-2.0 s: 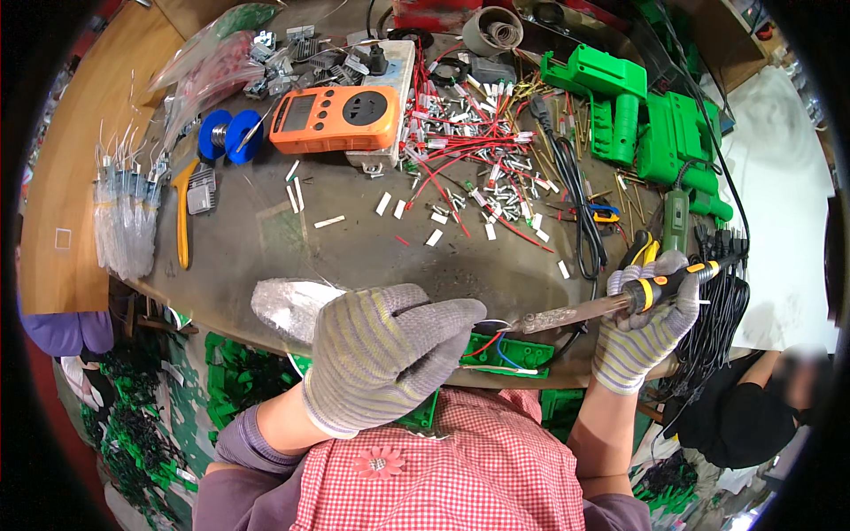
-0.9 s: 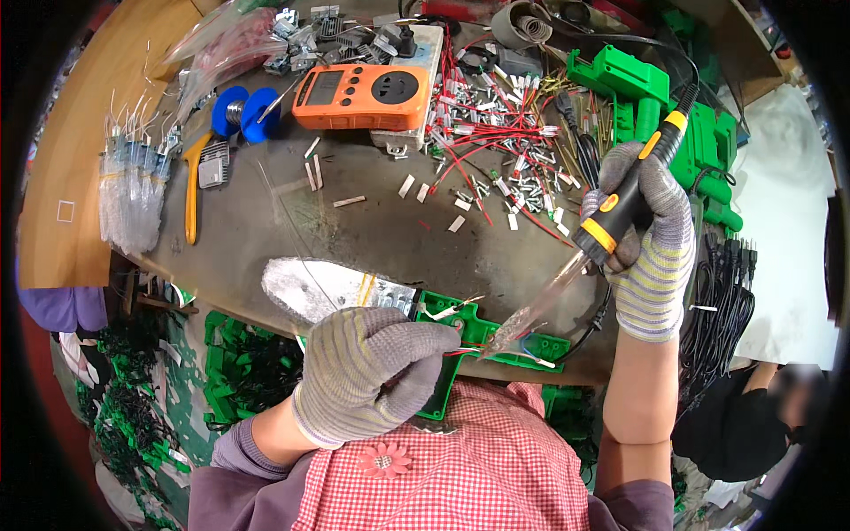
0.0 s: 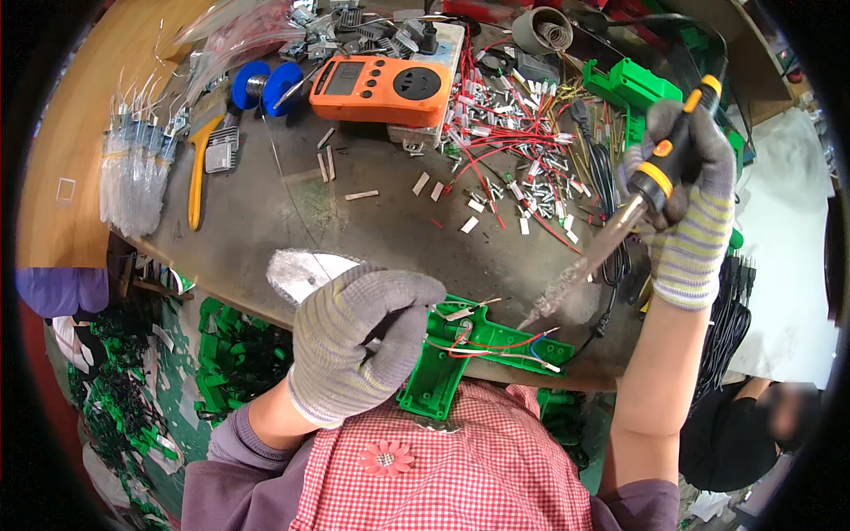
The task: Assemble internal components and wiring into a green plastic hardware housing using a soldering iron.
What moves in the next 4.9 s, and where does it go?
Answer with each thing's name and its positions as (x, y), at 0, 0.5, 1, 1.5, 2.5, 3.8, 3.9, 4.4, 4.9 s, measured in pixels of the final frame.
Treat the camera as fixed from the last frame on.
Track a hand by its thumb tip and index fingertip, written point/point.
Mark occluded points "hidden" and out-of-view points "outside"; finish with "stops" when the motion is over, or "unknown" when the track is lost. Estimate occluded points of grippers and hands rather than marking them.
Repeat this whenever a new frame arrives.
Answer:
black and yellow soldering iron: (651, 182) (605, 157) (627, 164) (652, 110) (577, 72) stops
thin silver solder wire: (295, 216) (303, 214) (284, 189) (253, 176) (295, 214) stops
brown wire with white sleeve: (529, 358) (529, 358) (529, 358) (529, 358) (520, 366) (510, 367) (501, 369) (508, 358) (500, 356)
left hand: (413, 312)/(429, 298) (442, 301)/(458, 286) (415, 278)/(431, 261) (395, 223)/(400, 206) (441, 377)/(464, 367) (460, 376)/(477, 357) (454, 375)/(481, 359) (474, 374)/(478, 355) (469, 373)/(464, 353)
right hand: (702, 108)/(657, 118) (643, 84)/(604, 107) (672, 92)/(635, 108) (675, 140)/(663, 117) (554, 371)/(567, 360) (506, 376)/(516, 358) (504, 378)/(512, 362) (514, 364)/(520, 349) (510, 366)/(517, 347)

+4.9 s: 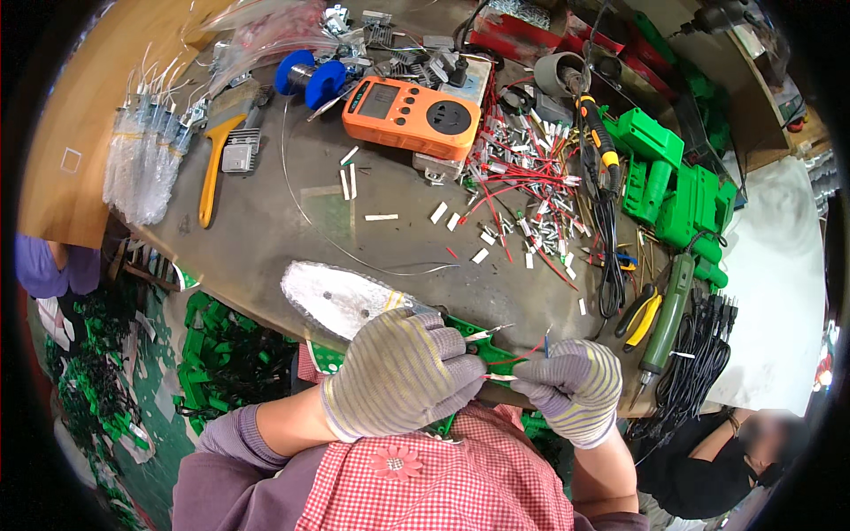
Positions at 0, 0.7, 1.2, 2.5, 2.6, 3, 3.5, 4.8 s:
green plastic housing with wrapped heating plate: (470, 339) (470, 339) (470, 339) (470, 339) (470, 339) (470, 339) (464, 356) (473, 326)
red wire with white sleeve: (515, 358) (526, 346) (535, 354) (534, 345) (525, 347) (527, 353) (513, 309) (513, 309)
brown wire with white sleeve: (501, 377) hidden hidden hidden hidden hidden (517, 323) (517, 323)
left hand: (472, 392)/(467, 373) (513, 356)/(517, 333) (507, 363)/(499, 355) (501, 360)/(498, 348) (498, 359)/(498, 348) (501, 365)/(495, 354) (426, 381)/(452, 283) (373, 38)/(375, 27)
right hand: (509, 387)/(516, 370) (523, 358)/(532, 345) (547, 359)/(561, 353) (557, 351)/(560, 338) (547, 348)/(545, 336) (548, 359)/(556, 344) (600, 330)/(631, 292) (547, 368)/(553, 362)

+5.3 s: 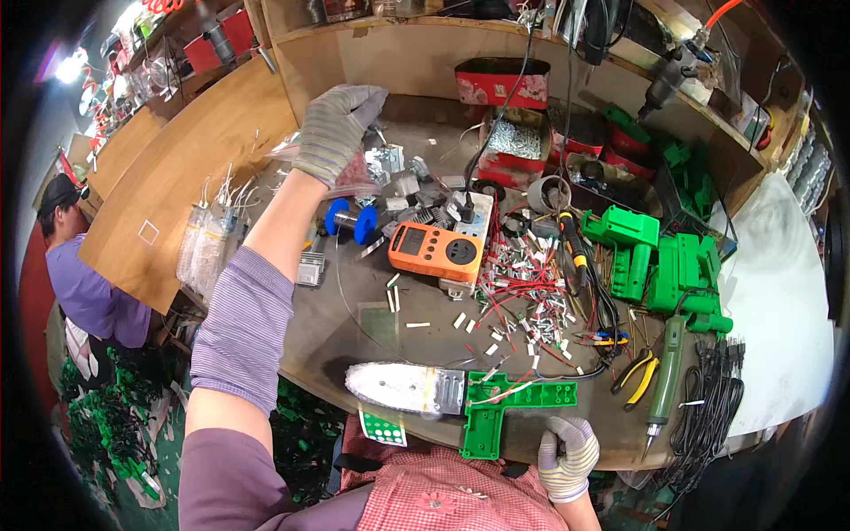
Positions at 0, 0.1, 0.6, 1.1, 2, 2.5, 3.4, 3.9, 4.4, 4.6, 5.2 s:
metal thermostat with probe wire: (380, 157) (385, 159) (373, 146) (525, 401) (525, 456) hidden hidden hidden hidden hidden (495, 491)
left hand: (380, 102)/(380, 97) (383, 104)/(382, 99) (379, 79)/(375, 79) (543, 372)/(548, 359) (436, 434)/(442, 420) (448, 460)/(463, 438) (439, 458)/(457, 446) (443, 456)/(462, 442) (449, 456)/(464, 437) (454, 453)/(471, 431) (459, 466)/(476, 438)
right hand: (553, 429)/(552, 423) (551, 430)/(550, 424) (547, 430)/(546, 422) (524, 419)/(570, 328) (532, 467)/(519, 458) (582, 449)/(574, 437) (552, 419)/(546, 415) (496, 443)/(489, 424) (495, 427)/(484, 404) (494, 423)/(481, 401) (491, 451)/(474, 409)

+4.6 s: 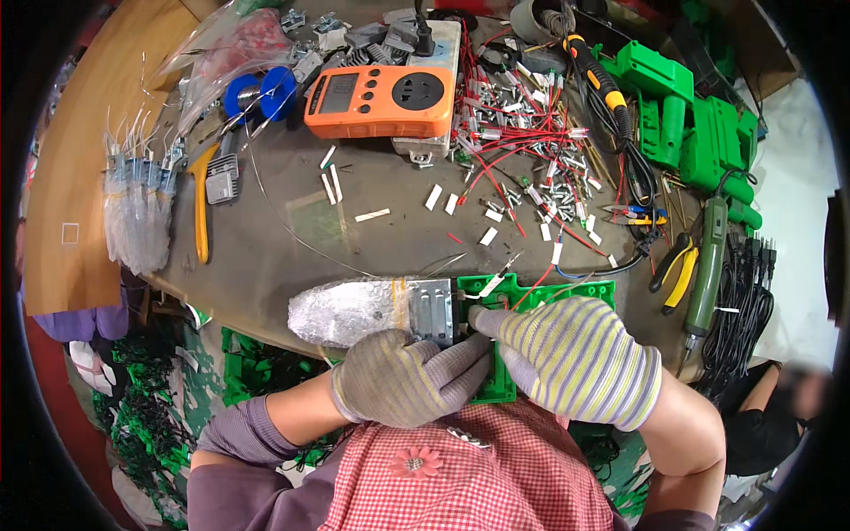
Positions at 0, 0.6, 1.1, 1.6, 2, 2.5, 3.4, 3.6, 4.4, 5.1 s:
thin silver solder wire: (299, 240) (299, 240) (299, 240) (299, 240) (299, 240) (299, 240) (299, 240) (299, 240) (284, 231) (283, 222)
metal thermostat with probe wire: hidden (516, 439) (506, 446) (516, 446) (495, 375) (500, 368) (497, 350) (489, 349) (486, 357) (495, 362)
left hand: (459, 385)/(476, 355) (467, 402)/(484, 367) (467, 397)/(474, 367) (474, 400)/(479, 379) (477, 402)/(469, 381) (475, 406)/(471, 385) (474, 406)/(476, 383) (451, 374)/(440, 350) (444, 260)/(433, 245) (442, 278)/(435, 267)
right hand: (507, 348)/(485, 313) (507, 388)/(476, 324) (527, 447)/(505, 443) (527, 449)/(503, 458) (503, 365)/(520, 337) (496, 399)/(505, 374) (501, 389)/(492, 372) (507, 388)/(492, 373) (492, 380)/(495, 354) (500, 423)/(511, 410)

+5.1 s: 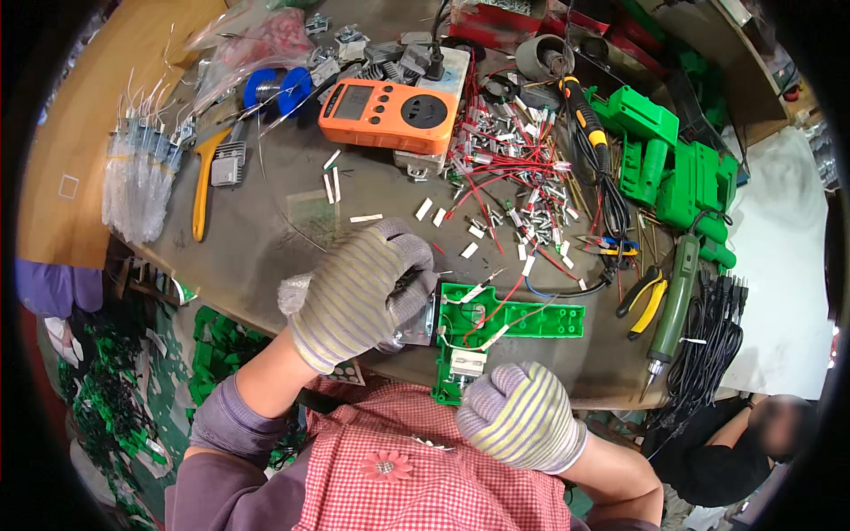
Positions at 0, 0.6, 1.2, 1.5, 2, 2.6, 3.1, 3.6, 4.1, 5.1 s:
black and yellow soldering iron: (580, 106) (580, 106) (580, 106) (580, 106) (580, 106) (580, 106) (580, 106) (580, 106) (582, 117) (598, 313)
thin silver solder wire: (283, 212) (276, 204) (278, 217) (278, 213) (278, 212) (279, 213) (278, 210) (280, 196) (282, 204) (298, 239)
metal thermostat with probe wire: (466, 368) (459, 358) (468, 364) (457, 358) (456, 353) (459, 374) (468, 372) (467, 366) (478, 364) (478, 364)
left hand: (424, 283)/(419, 272) (424, 282)/(413, 268) (424, 290)/(409, 273) (422, 289)/(409, 275) (423, 288)/(409, 273) (415, 288)/(407, 276) (422, 288)/(408, 274) (421, 287)/(410, 277) (384, 320)/(390, 314) (429, 351)/(449, 333)
right hand: (467, 426)/(478, 415) (478, 394)/(468, 375) (483, 387)/(480, 368) (482, 394)/(467, 375) (472, 378)/(479, 363) (472, 393)/(464, 369) (466, 401)/(468, 343) (465, 402)/(471, 364) (587, 135)/(574, 101) (667, 285)/(648, 272)

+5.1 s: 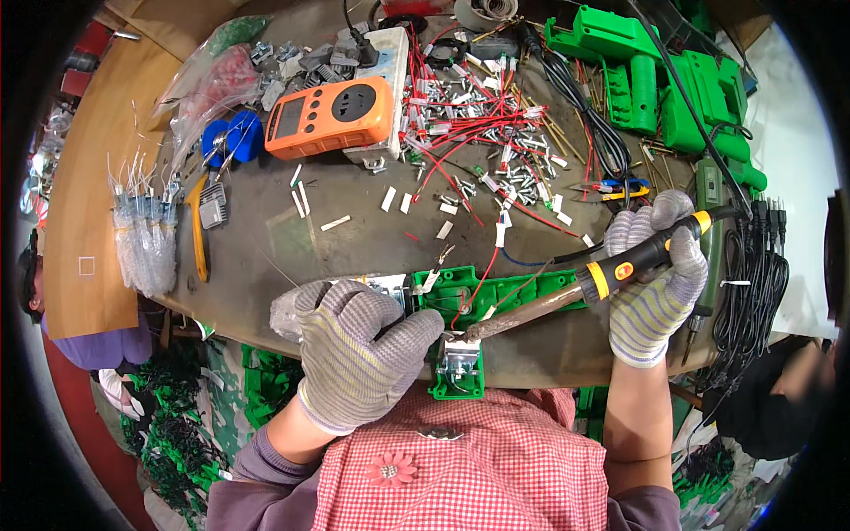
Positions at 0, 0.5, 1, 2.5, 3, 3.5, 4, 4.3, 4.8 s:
black and yellow soldering iron: (604, 276) (603, 284) (599, 286) (609, 308) (607, 311) (627, 314) (616, 308) stops
thin silver solder wire: (272, 263) (270, 266) (261, 228) (276, 241) (274, 242) (276, 241) (276, 237) (277, 236) (269, 225)
left hand: (417, 347)/(431, 326) (411, 345)/(422, 326) (427, 300)/(417, 271) (427, 333)/(449, 323) (420, 328)/(441, 322) (420, 330)/(439, 322) (417, 337)/(436, 333) (420, 341)/(439, 331) unknown
right hand: (683, 226)/(660, 214) (691, 238)/(667, 217) (687, 236)/(663, 221) (706, 284)/(686, 257) (703, 290)/(684, 261) (716, 296)/(693, 265) (697, 284)/(676, 268) stops

